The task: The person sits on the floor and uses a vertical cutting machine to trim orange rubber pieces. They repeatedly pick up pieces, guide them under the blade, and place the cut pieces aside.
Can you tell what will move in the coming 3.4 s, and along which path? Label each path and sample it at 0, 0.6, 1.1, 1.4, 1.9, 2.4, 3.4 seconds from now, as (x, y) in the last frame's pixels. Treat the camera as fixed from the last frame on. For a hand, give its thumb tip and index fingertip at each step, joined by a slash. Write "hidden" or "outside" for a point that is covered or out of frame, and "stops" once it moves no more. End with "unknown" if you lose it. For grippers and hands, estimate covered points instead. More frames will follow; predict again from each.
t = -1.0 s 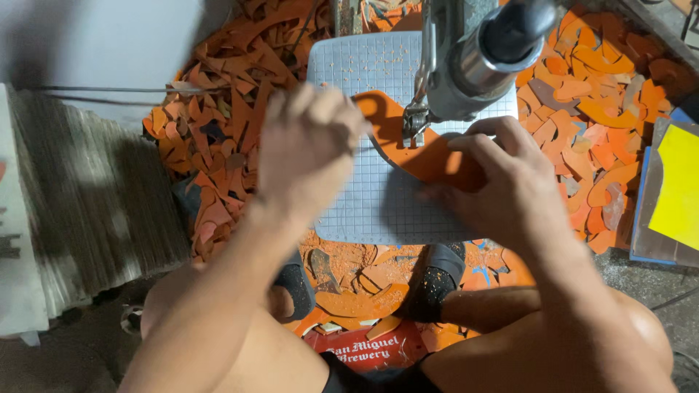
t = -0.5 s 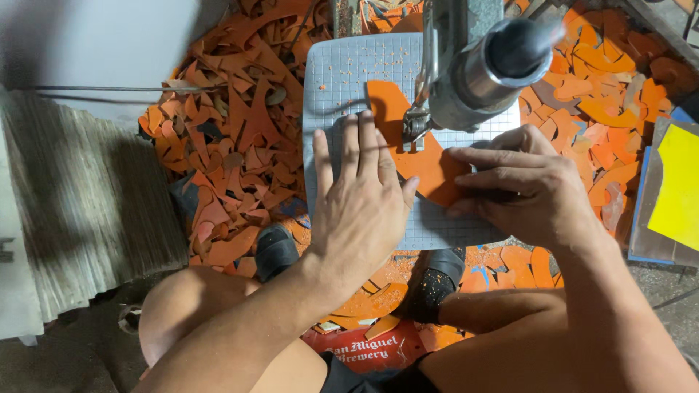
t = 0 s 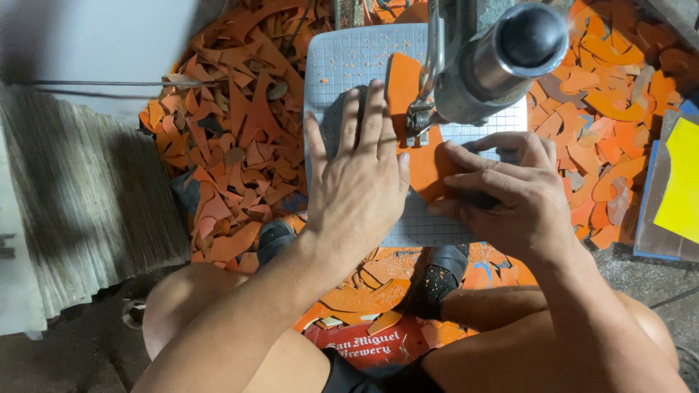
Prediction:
curved orange rubber piece: (417, 144) (419, 130) (413, 117) (417, 111) (430, 98) (435, 91) (445, 81)
left hand: (401, 155)/(377, 102) (394, 131)/(400, 81) (407, 137)/(390, 103) (420, 189)/(385, 141) (398, 166)/(385, 118) (398, 147)/(389, 105) (395, 121)/(418, 87)
right hand: (442, 210)/(450, 177) (400, 195)/(428, 176) (411, 202)/(427, 162) (443, 178)/(442, 145) (434, 170)/(439, 133) (437, 159)/(443, 126) (438, 144)/(446, 123)

